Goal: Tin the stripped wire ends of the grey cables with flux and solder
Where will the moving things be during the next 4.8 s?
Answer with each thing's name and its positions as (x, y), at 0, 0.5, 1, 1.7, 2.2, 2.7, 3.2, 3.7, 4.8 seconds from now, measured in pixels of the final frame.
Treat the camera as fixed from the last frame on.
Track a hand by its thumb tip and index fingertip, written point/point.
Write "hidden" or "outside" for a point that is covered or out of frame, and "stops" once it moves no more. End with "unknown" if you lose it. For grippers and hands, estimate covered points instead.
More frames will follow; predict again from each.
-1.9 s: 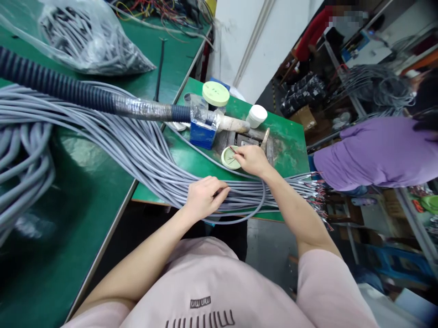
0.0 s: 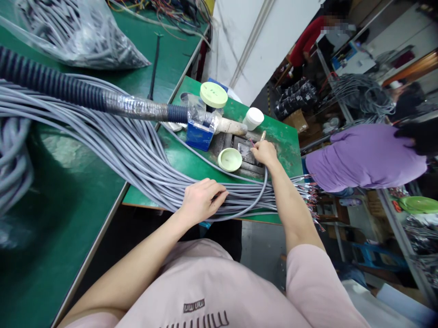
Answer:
grey cable with stripped wire ends: (244, 212) (248, 218) (230, 254) (228, 264) (229, 276) (222, 273) (262, 262) (234, 250) (224, 243)
left hand: (226, 192)/(225, 193) (227, 192)/(225, 193) (246, 204)/(243, 197) (251, 213)/(249, 197) (257, 228)/(254, 232) (243, 207)/(242, 204) (255, 267)/(264, 262) (229, 197)/(231, 188) (229, 199)/(233, 190)
right hand: (253, 149)/(253, 150) (259, 151)/(261, 160) (249, 195)/(245, 204) (254, 218)/(255, 199) (255, 209)/(253, 210) (261, 205)/(258, 201) (301, 181)/(300, 168) (272, 157)/(264, 153) (243, 153)/(239, 154)

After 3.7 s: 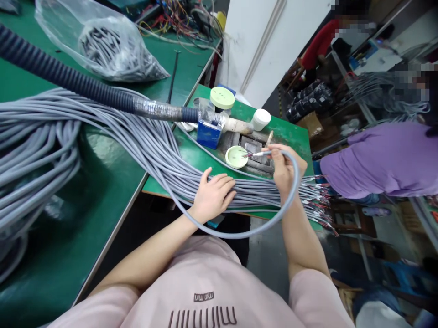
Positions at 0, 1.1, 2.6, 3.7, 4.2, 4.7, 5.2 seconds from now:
grey cable with stripped wire ends: (236, 236) (227, 232) (241, 195) (249, 264) (250, 266) (245, 260) (235, 249)
left hand: (234, 190)/(237, 182) (234, 191)/(239, 184) (234, 193)/(238, 183) (255, 211)/(251, 218) (257, 213)/(245, 222) (256, 218)/(246, 223) (256, 212)/(244, 220)
right hand: (274, 150)/(267, 147) (248, 149)/(245, 150) (275, 136)/(271, 139) (254, 233)/(253, 227) (252, 235)/(252, 231) (254, 234)/(252, 235) (249, 230)/(247, 224)

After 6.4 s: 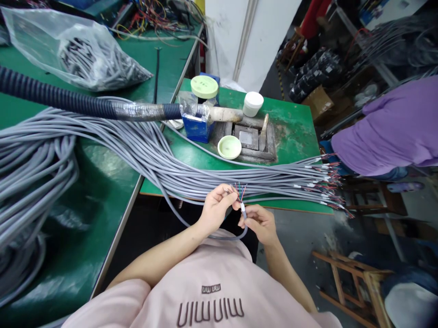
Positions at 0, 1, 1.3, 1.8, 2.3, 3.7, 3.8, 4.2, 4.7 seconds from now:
grey cable with stripped wire ends: (227, 239) (227, 246) (228, 245) (237, 232) stops
grey cable with stripped wire ends: hidden hidden hidden (269, 198) (272, 214) (226, 253) stops
left hand: (238, 192)/(234, 195) (247, 198)/(248, 200) (258, 206)/(250, 216) (258, 211)/(266, 202) (265, 215)/(269, 215) (240, 189)/(238, 190) (241, 192)/(239, 191) (238, 200)/(234, 200) (233, 208)/(233, 207)
right hand: (245, 220)/(243, 215) (249, 220)/(244, 213) (249, 227)/(246, 225) (267, 252)/(266, 258) (296, 212)/(284, 206) (243, 217)/(237, 223) (243, 218)/(236, 223) (238, 224)/(232, 231) (235, 229)/(231, 236)

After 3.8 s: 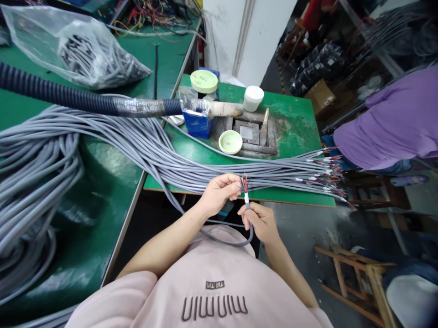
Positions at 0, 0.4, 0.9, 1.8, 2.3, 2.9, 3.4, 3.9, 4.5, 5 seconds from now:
grey cable with stripped wire ends: (229, 243) (229, 244) (231, 246) (234, 226) (236, 220) (235, 212) (232, 213) (234, 207) (236, 204) (249, 194)
left hand: (242, 184)/(241, 184) (239, 192)/(236, 193) (235, 200)/(235, 199) (247, 196)/(244, 195) (251, 193)/(247, 195) (247, 188)/(244, 197) (246, 184)/(243, 189) (230, 173)/(229, 172) stops
right hand: (245, 210)/(238, 216) (240, 216)/(234, 223) (238, 221)/(233, 228) (243, 210)/(248, 193) (253, 197)/(248, 187) (251, 193)/(247, 190) (251, 182)/(245, 182) (235, 138)/(238, 147) (230, 141)/(233, 144) (255, 124)/(257, 128)

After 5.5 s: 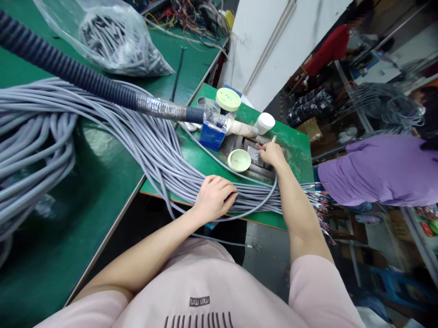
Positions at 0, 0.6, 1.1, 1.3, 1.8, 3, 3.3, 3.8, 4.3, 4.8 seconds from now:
grey cable with stripped wire ends: (244, 214) (245, 213) (244, 213) (244, 213) (240, 239) (229, 248) (230, 251) (232, 256) (229, 255) (230, 259)
left hand: (237, 193)/(236, 192) (236, 193)/(236, 192) (236, 193)/(236, 192) (236, 193)/(236, 192) (239, 192)/(240, 190) (252, 210)/(257, 211) (258, 216)/(255, 222) (261, 225)/(256, 226) (255, 215)/(251, 217) (249, 206)/(250, 206)
right hand: (260, 151)/(260, 152) (262, 150)/(262, 152) (261, 152)/(261, 152) (261, 152)/(261, 152) (269, 178)/(267, 187) (252, 214)/(248, 226) (257, 210)/(260, 205) (299, 195)/(290, 196) (261, 207)/(256, 205) (261, 217)/(258, 211)

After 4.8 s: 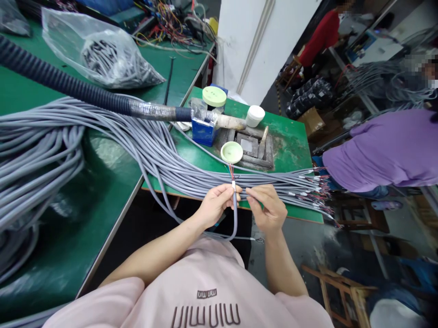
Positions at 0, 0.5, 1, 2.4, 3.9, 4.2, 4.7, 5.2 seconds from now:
grey cable with stripped wire ends: (222, 237) (223, 243) (234, 224) (232, 208) (234, 240) (228, 251) (230, 244) (229, 247)
left hand: (237, 188)/(241, 190) (234, 183)/(238, 189) (215, 171)/(217, 170) (216, 172)/(216, 171) (229, 183)/(231, 185) (240, 189)/(241, 205) (245, 195)/(239, 206) (240, 190)/(236, 196)
right hand: (250, 199)/(245, 191) (234, 203)/(227, 197) (257, 152)/(252, 149) (256, 132)/(254, 133) (252, 196)/(244, 187) (250, 219)/(237, 213) (245, 212)/(241, 217) (244, 215)/(241, 221)

